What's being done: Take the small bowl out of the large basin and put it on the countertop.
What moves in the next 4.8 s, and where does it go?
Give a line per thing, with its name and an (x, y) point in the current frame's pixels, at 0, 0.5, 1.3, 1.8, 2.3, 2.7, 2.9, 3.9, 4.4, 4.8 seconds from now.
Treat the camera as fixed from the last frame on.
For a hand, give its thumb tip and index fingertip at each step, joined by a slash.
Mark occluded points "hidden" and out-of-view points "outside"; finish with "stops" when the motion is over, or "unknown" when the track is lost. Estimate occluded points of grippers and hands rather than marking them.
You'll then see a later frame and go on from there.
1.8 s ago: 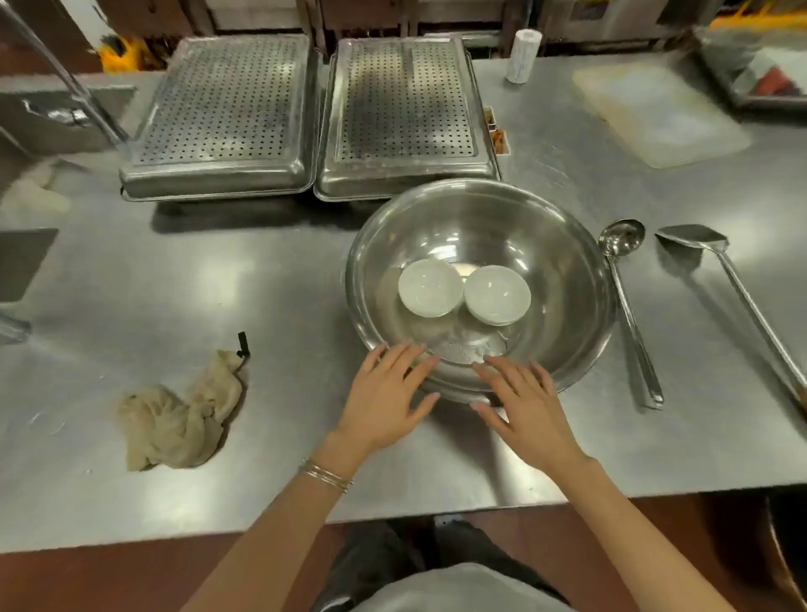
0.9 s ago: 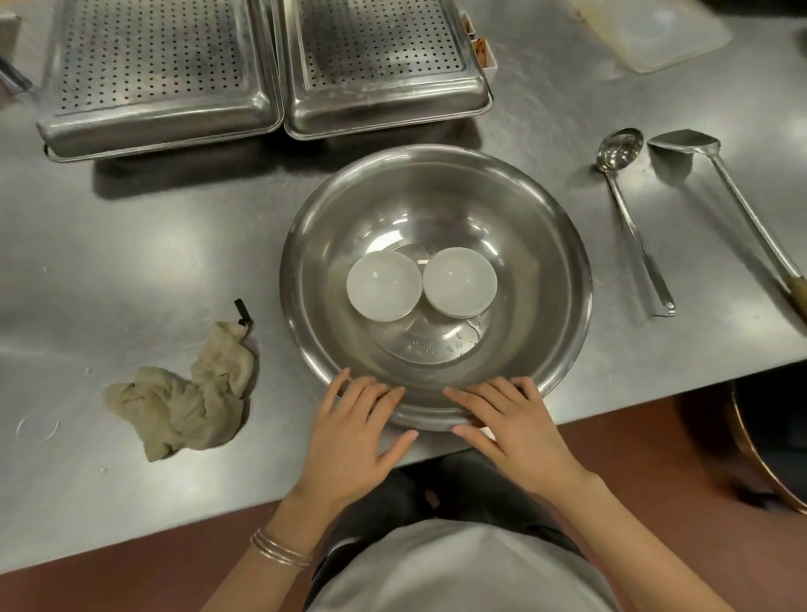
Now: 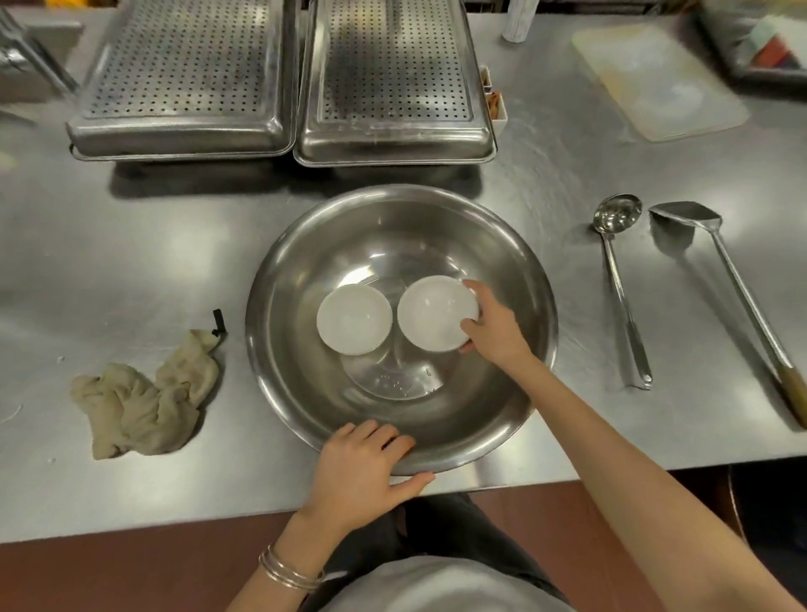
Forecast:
large steel basin: (401, 328) (401, 326) (392, 306) (385, 307) (383, 308) (378, 307) (375, 308) (390, 309) stops
small white bowl: (438, 313) (592, 302) (550, 326) (560, 264) stops
small white bowl: (354, 319) (354, 319) (354, 319) (354, 319) (338, 304) (366, 307) (425, 304) (554, 398) (553, 347) (562, 326)
left hand: (430, 468)/(411, 450) (511, 439)/(520, 390) (488, 412)/(494, 370) (369, 407)/(364, 396) (355, 416)/(346, 408) (352, 423)/(344, 415) (383, 440)/(374, 426) (480, 415)/(493, 376) (479, 415)/(494, 375) (477, 417)/(489, 379)
right hand: (465, 323)/(466, 281) (623, 329)/(644, 277) (573, 344)/(584, 306) (492, 302)/(493, 278) (362, 309)/(373, 281) (399, 313)/(397, 284) (461, 312)/(464, 277) (589, 411)/(584, 382) (583, 366)/(585, 343) (578, 334)/(584, 304)

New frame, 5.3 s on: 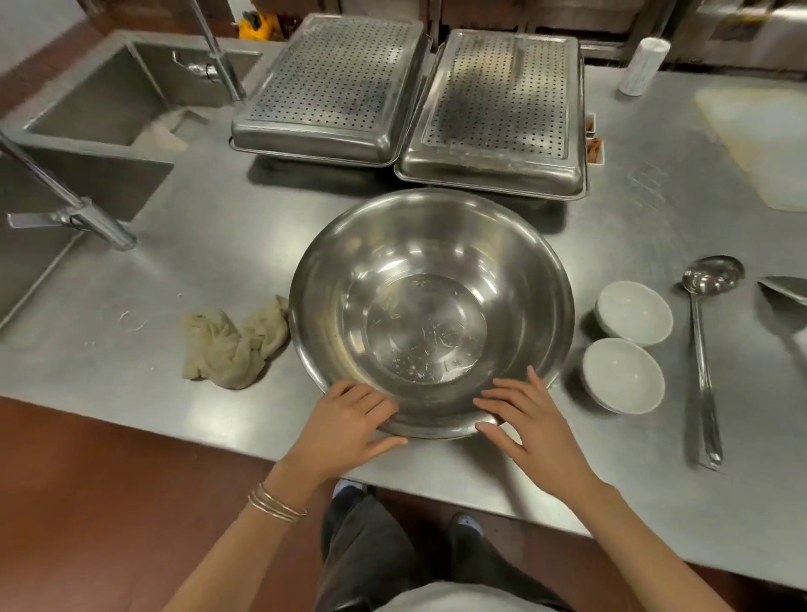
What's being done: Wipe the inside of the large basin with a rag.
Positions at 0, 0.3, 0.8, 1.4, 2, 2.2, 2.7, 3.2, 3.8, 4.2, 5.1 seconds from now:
large steel basin: (431, 313) (426, 311) (426, 311) (426, 311) (426, 311) (424, 304) (424, 305) (428, 305) (426, 315) (423, 319) (412, 315)
beige rag: (233, 346) (233, 346) (238, 329) (349, 296) (377, 325) (409, 341) (394, 339) (411, 286) (371, 311) (410, 333) (363, 261)
left hand: (409, 433)/(393, 413) (254, 367)/(264, 336) (226, 377)/(237, 341) (370, 316)/(390, 296) (317, 320)/(331, 300) (318, 319)/(299, 263) (315, 315)/(302, 260) (314, 303)/(304, 251) (312, 293)/(309, 243) (320, 296)/(297, 247) (297, 305)/(285, 252)
right hand: (481, 417)/(476, 402) (374, 375)/(379, 355) (319, 342)/(329, 320) (442, 299)/(448, 276) (355, 340)/(358, 317) (414, 339)/(412, 315) (381, 335)/(401, 285) (389, 283)/(417, 254) (352, 314)/(368, 289) (392, 340)/(406, 314) (359, 263)/(358, 234)

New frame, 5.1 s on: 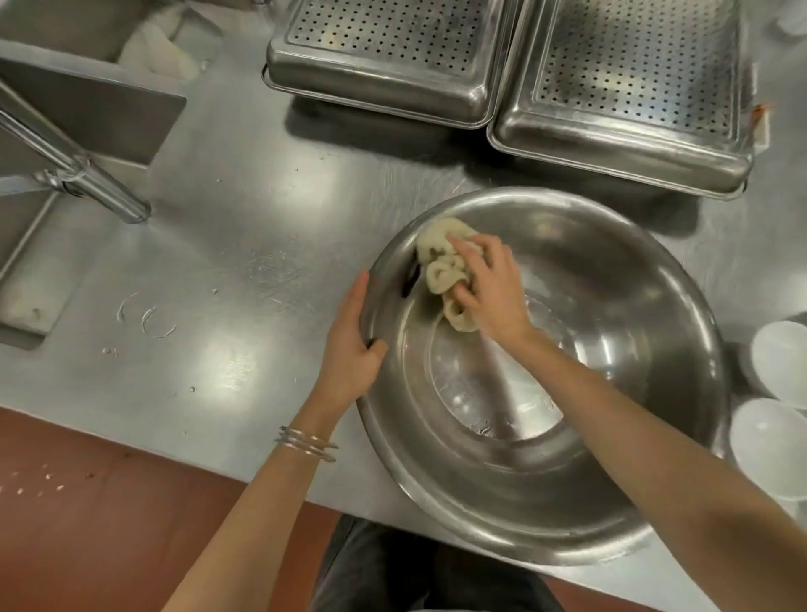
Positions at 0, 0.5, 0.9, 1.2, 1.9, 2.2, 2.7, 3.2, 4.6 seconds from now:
large steel basin: (542, 375) (538, 375) (537, 375) (536, 389) (542, 394) (542, 399) (535, 401) (534, 392) (536, 402)
beige rag: (449, 268) (448, 416) (471, 344) (462, 357) (431, 340) (487, 394) (482, 408) (453, 396) (510, 386)
left hand: (380, 339)/(366, 268) (380, 324)/(370, 258) (382, 381)/(351, 310) (389, 368)/(350, 300) (375, 374)/(361, 301) (374, 372)/(365, 297) (377, 358)/(370, 286) (379, 414)/(371, 342) (373, 359)/(384, 295)
right hand: (456, 281)/(454, 237) (450, 423)/(429, 389) (447, 369)/(459, 328) (458, 364)/(465, 313) (416, 381)/(425, 330) (500, 420)/(474, 381) (498, 435)/(472, 398) (451, 423)/(447, 383) (522, 412)/(509, 371)

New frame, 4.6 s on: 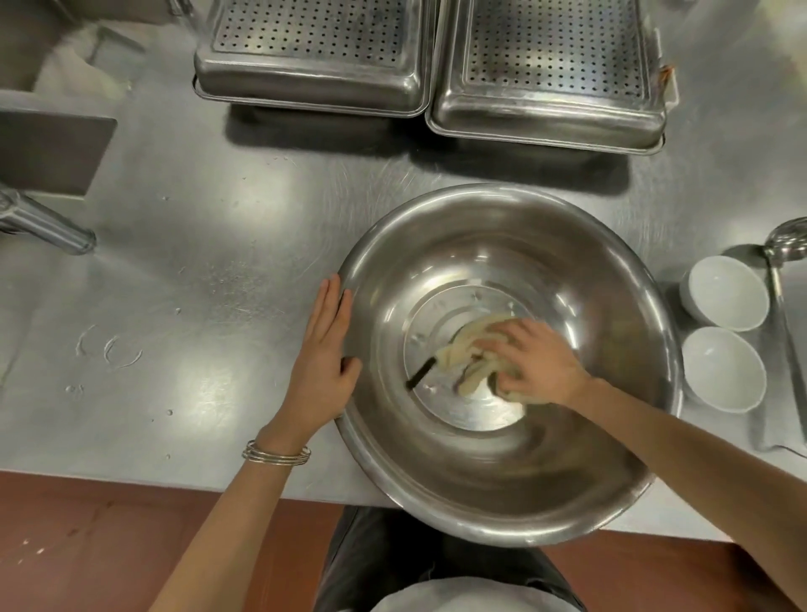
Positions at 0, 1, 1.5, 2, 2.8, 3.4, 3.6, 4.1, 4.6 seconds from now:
large steel basin: (507, 363) (485, 350) (477, 355) (479, 343) (494, 326) (492, 319) (472, 333) (458, 324) (453, 316)
beige rag: (483, 355) (467, 473) (479, 482) (549, 469) (573, 443) (624, 370) (592, 429) (457, 296) (375, 290)
left hand: (347, 349)/(348, 284) (360, 374)/(372, 330) (381, 429)/(368, 438) (426, 492)/(422, 459) (502, 502)/(486, 466) (474, 491)/(490, 462) (386, 456)/(411, 450) (370, 461)/(372, 422) (381, 452)/(374, 417)
right hand: (497, 377)/(480, 341) (452, 451)/(449, 412) (458, 522)/(474, 490) (518, 487)/(528, 439) (554, 470)/(558, 446) (599, 385)/(605, 377) (581, 437)/(575, 411) (452, 289)/(460, 278) (367, 330)/(359, 272)

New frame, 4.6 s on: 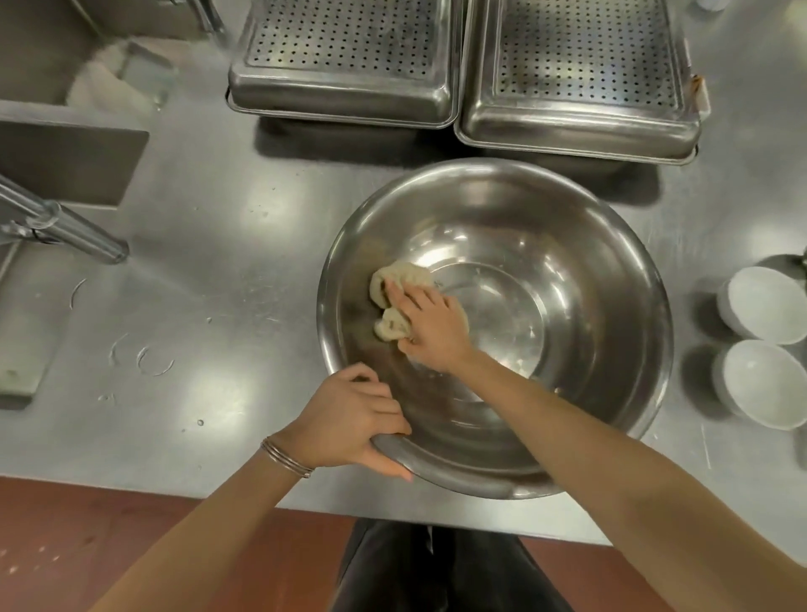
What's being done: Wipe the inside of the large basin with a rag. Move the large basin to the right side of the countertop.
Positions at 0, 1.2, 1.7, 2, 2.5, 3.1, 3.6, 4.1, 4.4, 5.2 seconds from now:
large steel basin: (494, 328) (503, 340) (504, 341) (504, 339) (505, 336) (493, 334) (441, 331) (434, 324) (437, 323) (566, 398)
beige rag: (406, 300) (504, 381) (356, 282) (352, 267) (530, 200) (675, 364) (602, 377) (598, 395) stops
left hand: (425, 468)/(413, 430) (408, 462)/(401, 422) (405, 459)/(404, 424) (406, 462)/(404, 425) (416, 458)/(412, 421) (469, 486)/(447, 452) (480, 488)/(457, 451) (309, 329)/(281, 274) (302, 313)/(261, 257) (397, 324)/(387, 256)
right hand: (398, 340)/(390, 282) (508, 409)/(476, 380) (353, 319)/(329, 285) (355, 306)/(327, 280) (510, 241)/(506, 210) (686, 388)/(691, 340) (597, 389)/(598, 357) (548, 311)/(593, 257) (565, 316)/(589, 276) (761, 449)/outside

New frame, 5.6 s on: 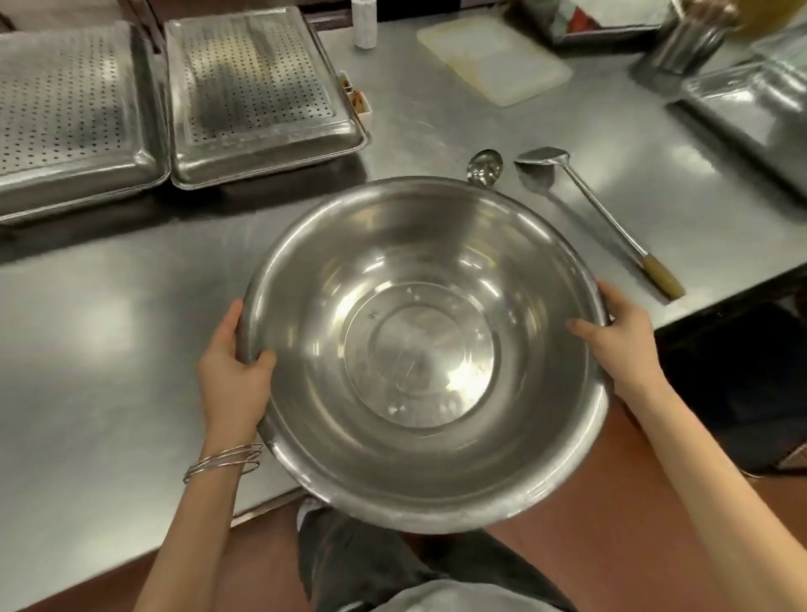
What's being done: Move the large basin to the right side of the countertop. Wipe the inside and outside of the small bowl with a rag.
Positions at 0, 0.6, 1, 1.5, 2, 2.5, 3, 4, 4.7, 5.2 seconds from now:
large steel basin: (424, 353) (590, 302) (640, 228) (700, 190) (687, 172) (672, 157) (678, 146) (645, 145) (645, 145) hidden
small white bowl: (460, 269) (460, 269) (460, 269) (460, 269) (460, 269) (460, 269) (460, 269) (460, 269) (460, 269) (447, 282)
left hand: (271, 349)/(240, 295) (470, 274)/(443, 226) (531, 195)/(511, 153) (620, 159)/(599, 123) (633, 149)/(609, 125) (620, 141)/(600, 120) (640, 129)/(613, 113) (556, 357)/(521, 335) (424, 336)/(400, 318) (367, 346)/(364, 320)
right hand: (569, 322)/(574, 279) (752, 283)/(765, 241) (796, 212)/outside outside (796, 148)/(798, 129) (771, 131)/(773, 109) (765, 119)/(772, 102) (611, 327)/(586, 303) (490, 283)/(478, 258) (477, 288)/(469, 254)

